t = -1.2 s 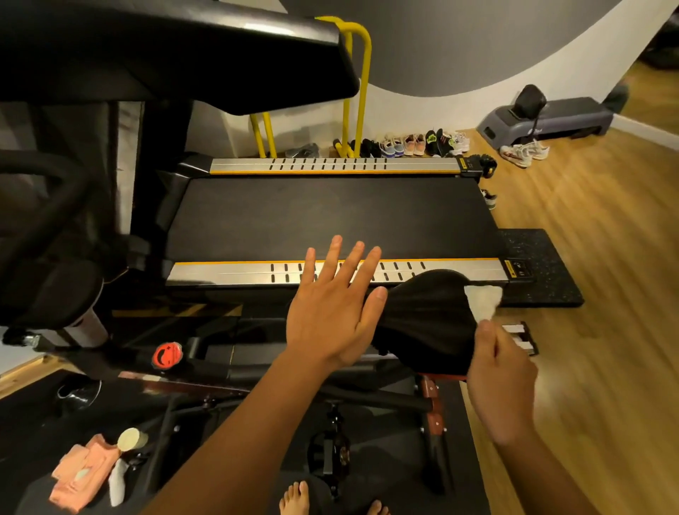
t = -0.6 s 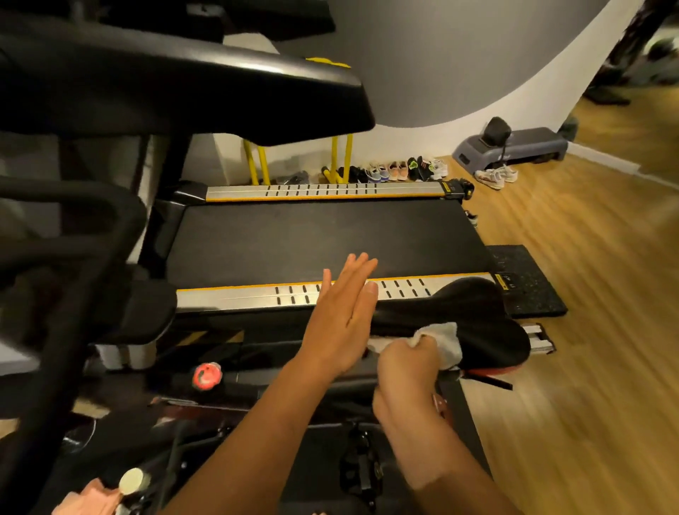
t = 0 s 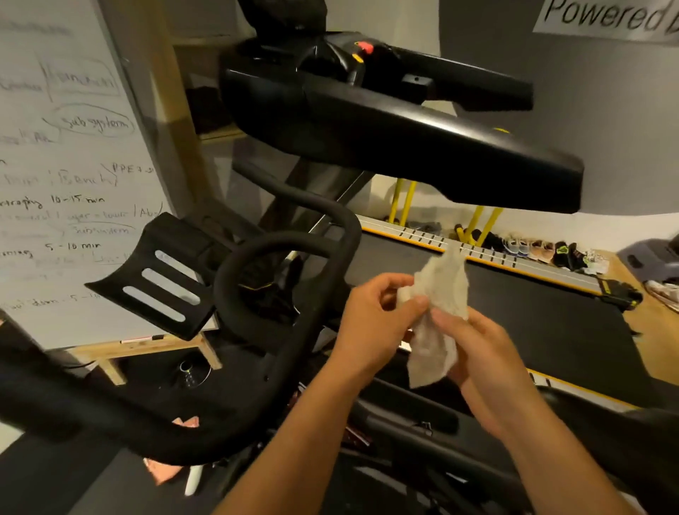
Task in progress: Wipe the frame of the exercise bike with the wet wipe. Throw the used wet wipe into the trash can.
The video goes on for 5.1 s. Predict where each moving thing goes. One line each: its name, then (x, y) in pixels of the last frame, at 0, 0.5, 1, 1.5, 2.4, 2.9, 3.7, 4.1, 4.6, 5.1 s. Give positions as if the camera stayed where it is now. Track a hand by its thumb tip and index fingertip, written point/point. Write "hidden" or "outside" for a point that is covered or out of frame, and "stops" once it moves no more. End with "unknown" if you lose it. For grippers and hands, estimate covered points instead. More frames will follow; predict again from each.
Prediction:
white wet wipe: (437, 313) (454, 323) (641, 383) outside hidden hidden outside outside outside outside
left hand: (422, 299)/(418, 281) (438, 329)/(445, 326) (592, 350)/(604, 351) outside unknown
right hand: (428, 313)/(416, 302) (452, 312)/(443, 305) outside/(662, 371) outside unknown

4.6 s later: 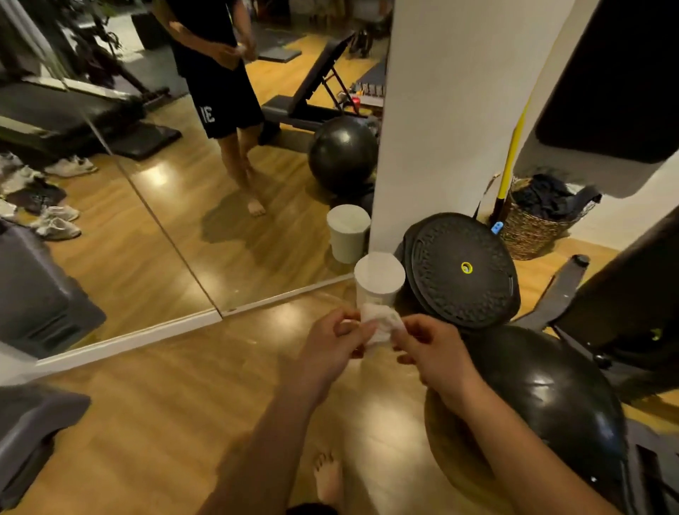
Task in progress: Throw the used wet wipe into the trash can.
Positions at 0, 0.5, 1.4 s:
white wet wipe: (380, 322) (365, 196) (369, 201)
left hand: (375, 324)/(372, 319) (357, 191)/(355, 193) (363, 199)/(361, 199)
right hand: (395, 330)/(389, 326) (372, 199)/(373, 197) (377, 205)/(378, 203)

